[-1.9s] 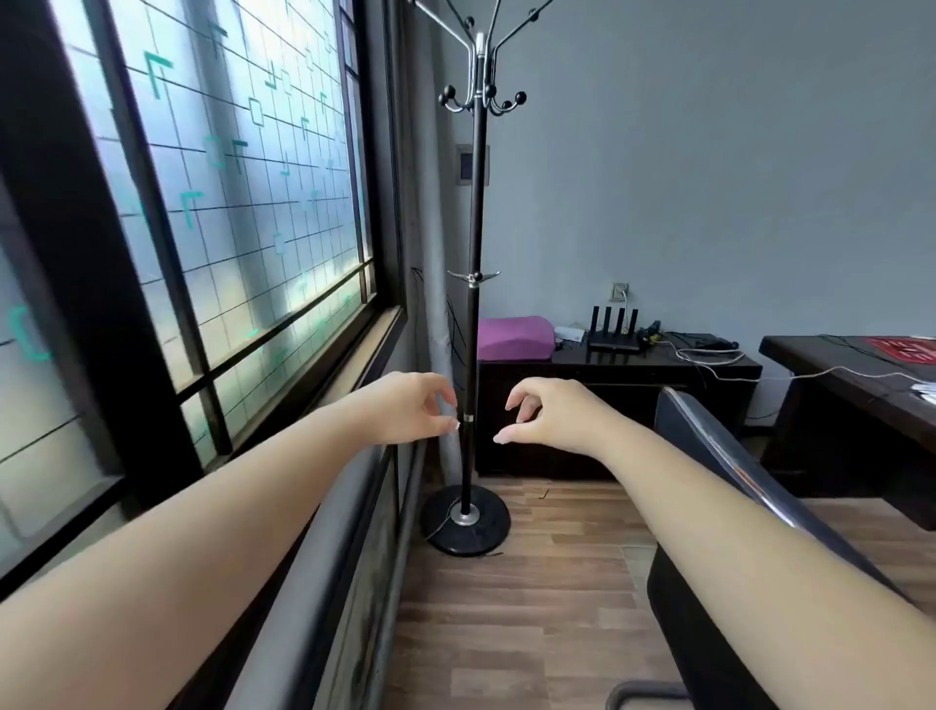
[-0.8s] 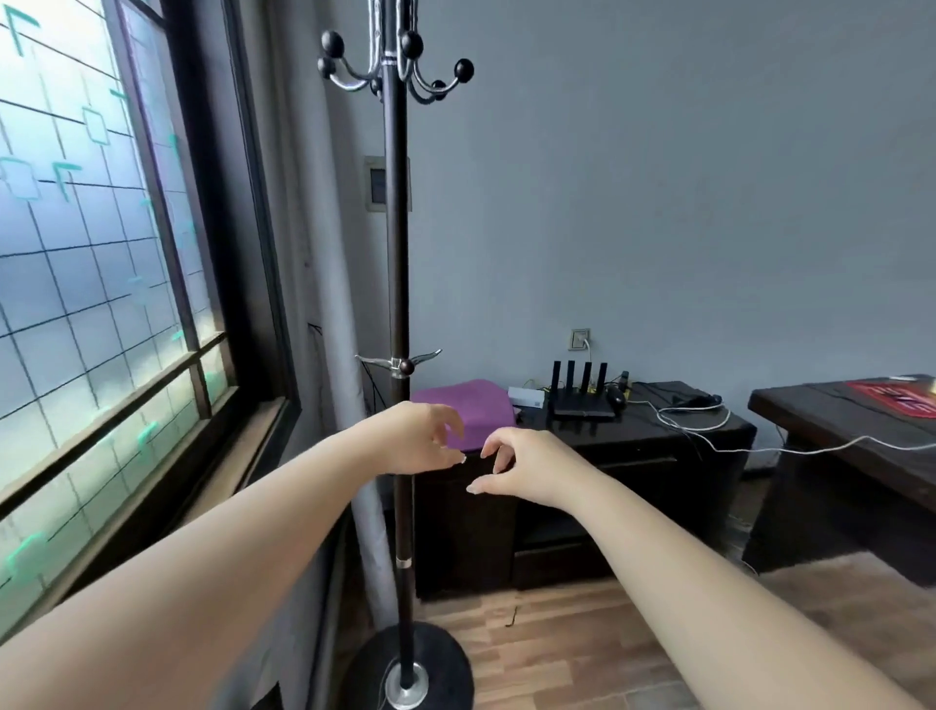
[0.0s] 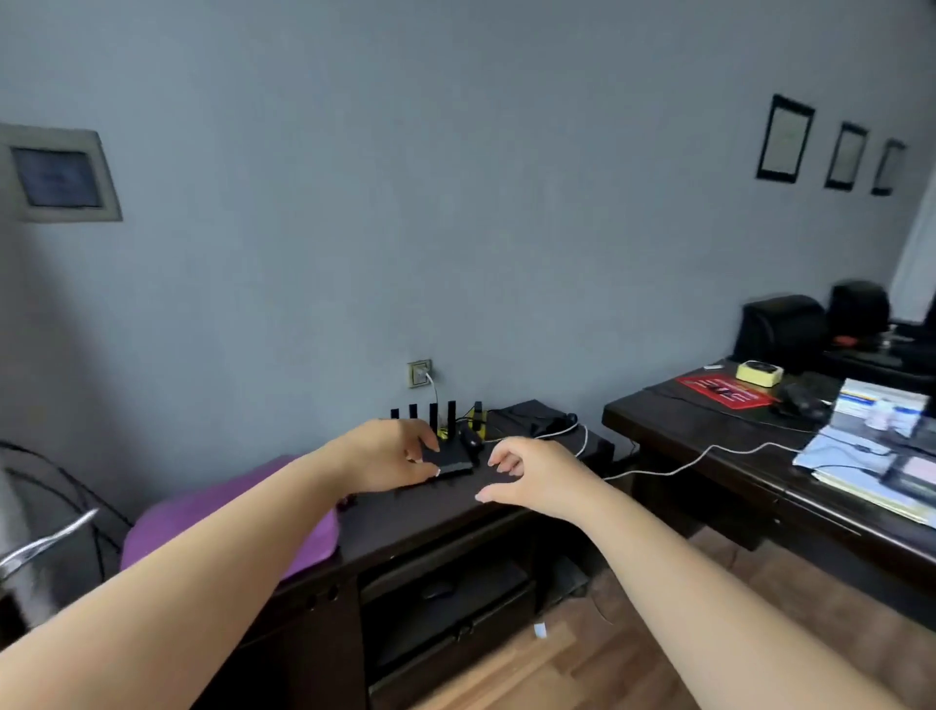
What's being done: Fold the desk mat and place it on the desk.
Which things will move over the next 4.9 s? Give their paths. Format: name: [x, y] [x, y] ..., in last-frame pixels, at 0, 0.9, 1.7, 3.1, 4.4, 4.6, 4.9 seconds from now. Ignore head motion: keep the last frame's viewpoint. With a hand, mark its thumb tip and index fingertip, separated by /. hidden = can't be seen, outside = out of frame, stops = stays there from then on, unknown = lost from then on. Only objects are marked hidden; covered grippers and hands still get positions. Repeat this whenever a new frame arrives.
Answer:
red desk mat with black underside: [727, 391] [727, 391] [727, 391] [725, 387] [710, 377] stops
left hand: [440, 467]/[440, 445] [696, 361]/[697, 357] [716, 341]/[717, 340] [698, 373]/[686, 378] [707, 377]/[702, 381] [704, 376]/[703, 381] [697, 385]/[704, 381]
right hand: [471, 493]/[484, 466] [708, 376]/[722, 369] [733, 353]/[743, 354] [751, 396]/[762, 408] [716, 377]/[716, 379] [716, 379]/[712, 378] [724, 382]/[720, 386]

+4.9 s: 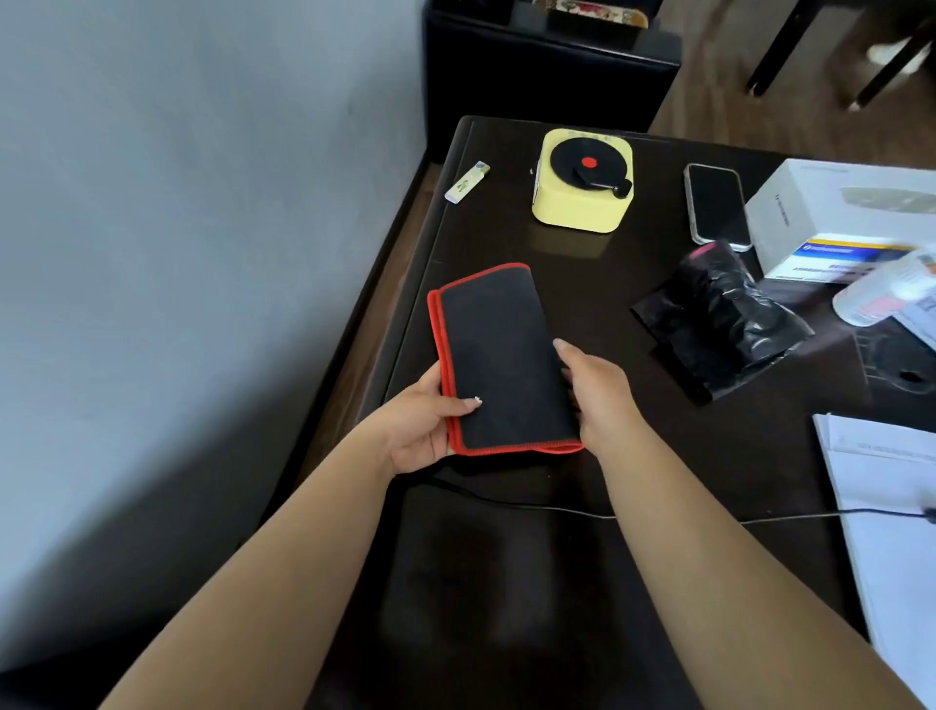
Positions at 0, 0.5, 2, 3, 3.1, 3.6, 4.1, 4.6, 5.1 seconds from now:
red desk mat with black underside: [502, 360] [617, 379] outside outside outside outside outside outside outside
left hand: [481, 403]/[487, 354] [583, 395]/[596, 353] outside outside outside outside outside outside outside
right hand: [548, 344]/[541, 363] [662, 368]/[653, 359] outside outside outside outside outside outside outside

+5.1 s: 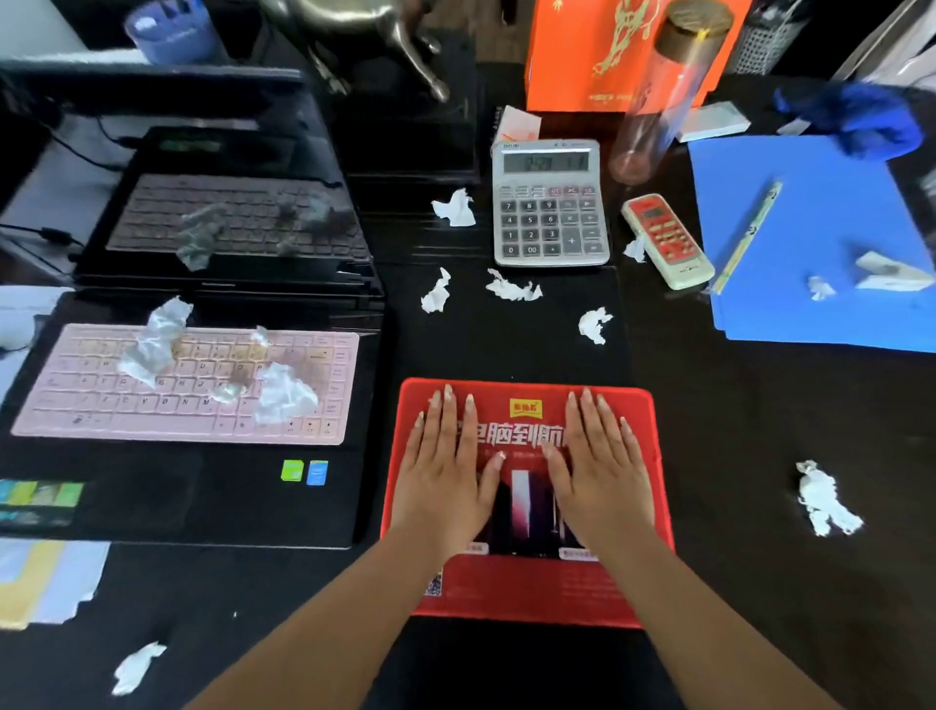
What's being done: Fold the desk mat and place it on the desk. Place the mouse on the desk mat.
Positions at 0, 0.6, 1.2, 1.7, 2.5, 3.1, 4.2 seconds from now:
left hand: [499, 452]/[459, 388] [470, 484]/[435, 457] [441, 505]/[415, 448] outside unknown
right hand: [546, 438]/[573, 393] [545, 499]/[563, 470] [560, 500]/[589, 442] outside/[36, 509] outside outside outside

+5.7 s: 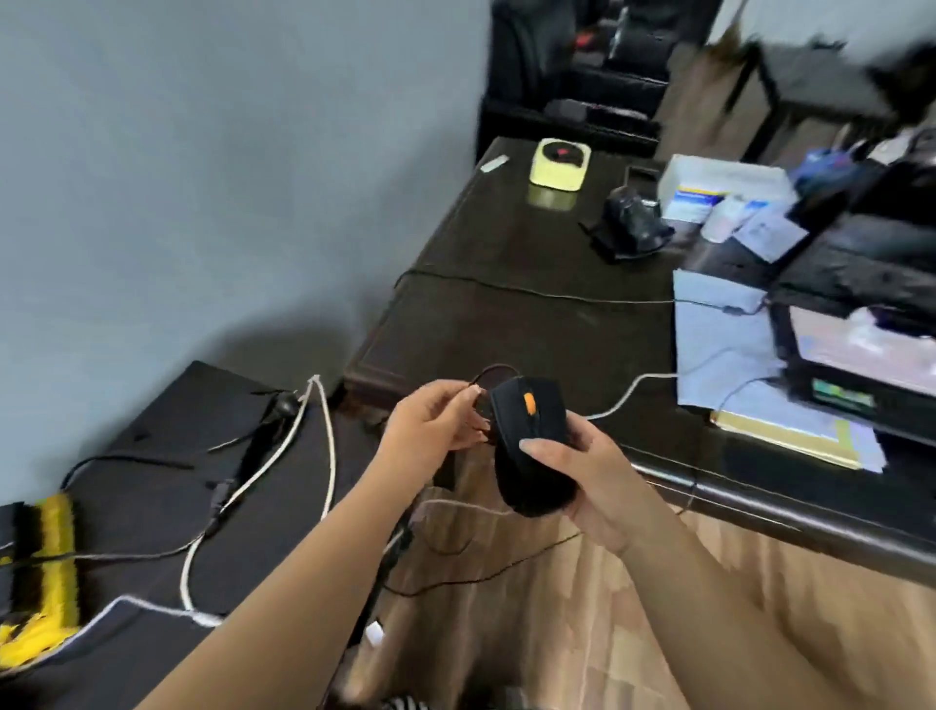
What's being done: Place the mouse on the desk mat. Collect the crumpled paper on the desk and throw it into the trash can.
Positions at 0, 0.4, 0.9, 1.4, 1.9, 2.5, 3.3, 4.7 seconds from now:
black wired mouse: [531, 444] [869, 537] outside outside outside outside outside outside
left hand: [470, 391]/[483, 397] [864, 432]/[872, 466] outside outside outside outside outside outside
right hand: [510, 453]/[511, 419] [891, 522]/[917, 502] outside outside outside outside outside outside

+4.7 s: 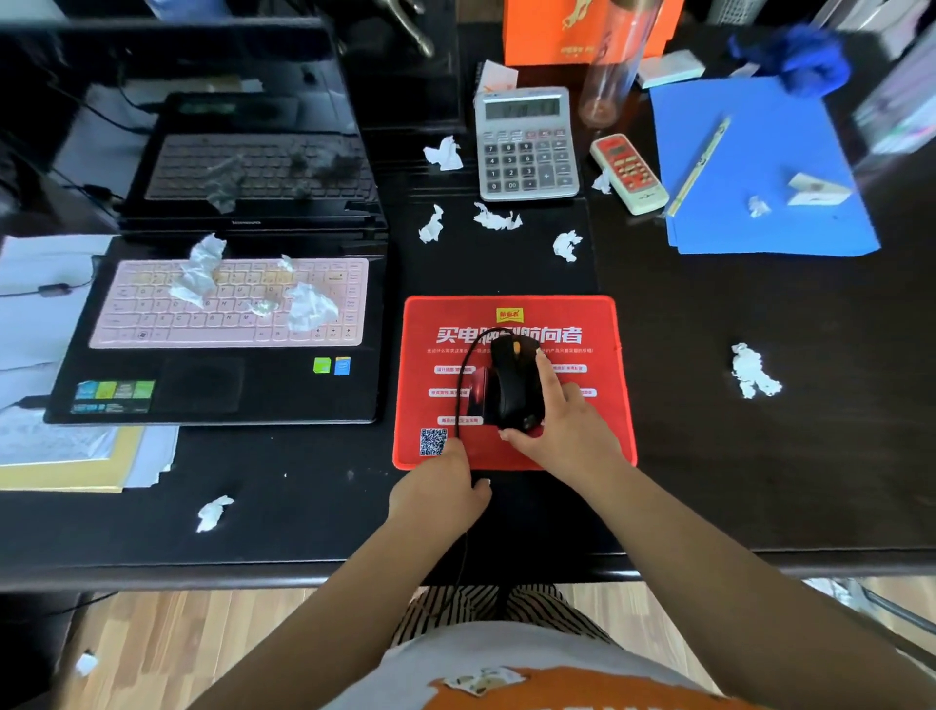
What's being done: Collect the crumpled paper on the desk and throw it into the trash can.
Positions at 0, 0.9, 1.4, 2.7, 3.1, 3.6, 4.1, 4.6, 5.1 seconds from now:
large crumpled white paper: [753, 372] [740, 358] hidden [711, 244] [696, 240] [624, 227] [550, 214] [550, 231] [525, 275]
small white paper scrap: [603, 183] [603, 183] [603, 183] [603, 183] [603, 183] [603, 183] [603, 183] [593, 267] hidden
left hand: [485, 468]/[462, 462] [728, 398]/[750, 387] [720, 357]/[746, 360] [722, 201]/[744, 210] [707, 205]/[722, 205] [630, 205]/[643, 198] [552, 185]/[565, 168] [553, 199]/[567, 186] [528, 238]/[539, 232]
right hand: [500, 427]/[541, 342] [742, 384]/[724, 334] [740, 388]/[720, 371] [760, 253]/[763, 214] [738, 242]/[714, 249] [639, 211]/[623, 207] [595, 179]/[594, 175] [593, 275]/[584, 278] [586, 252]/[576, 231]

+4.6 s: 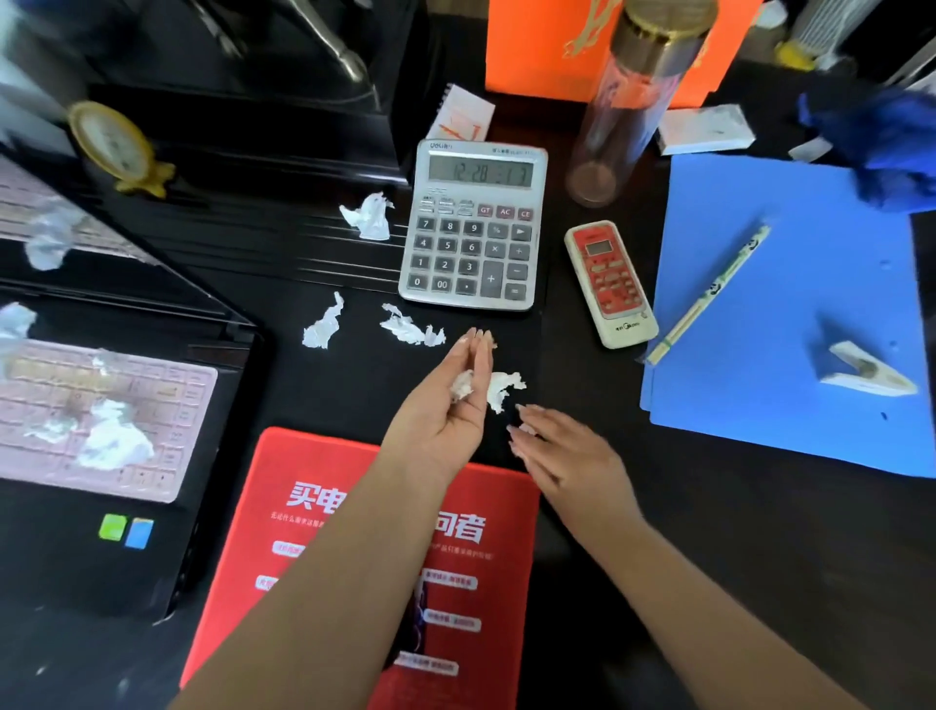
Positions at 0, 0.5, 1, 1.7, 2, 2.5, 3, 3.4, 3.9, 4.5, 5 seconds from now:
large crumpled white paper: [462, 385] [408, 450] [416, 417] [337, 419] [311, 404] [346, 395] [352, 370] [364, 382] [340, 362] [292, 376] hidden
crumpled white paper ball: [503, 388] [498, 390] [433, 402] hidden hidden hidden hidden hidden hidden hidden hidden
long crumpled white paper: [411, 328] [411, 328] [411, 328] [411, 328] [411, 328] [371, 359] [427, 348] hidden hidden hidden hidden
crumpled white paper wad: [367, 217] [367, 217] [367, 217] [367, 217] [367, 217] [367, 217] [367, 217] [367, 217] [367, 217] [345, 227] [297, 394]
left hand: [475, 339]/[492, 331] [423, 398]/[435, 397] [415, 367]/[433, 363] [346, 375]/[357, 374] [313, 358]/[319, 356] [340, 348]/[362, 344] [361, 342]/[364, 322] [369, 336]/[382, 322] [348, 318]/[359, 306] [302, 345]/[300, 317] [328, 371]/[350, 360]
right hand: [520, 444]/[513, 435] [515, 413]/[508, 379] [441, 395]/[439, 372] [294, 444]/[319, 377] [394, 368]/[401, 318] [378, 368]/[370, 351] [411, 361]/[424, 338] [357, 361]/[357, 345] [305, 384]/[303, 346] [374, 239]/[349, 193] [295, 384]/[302, 397]

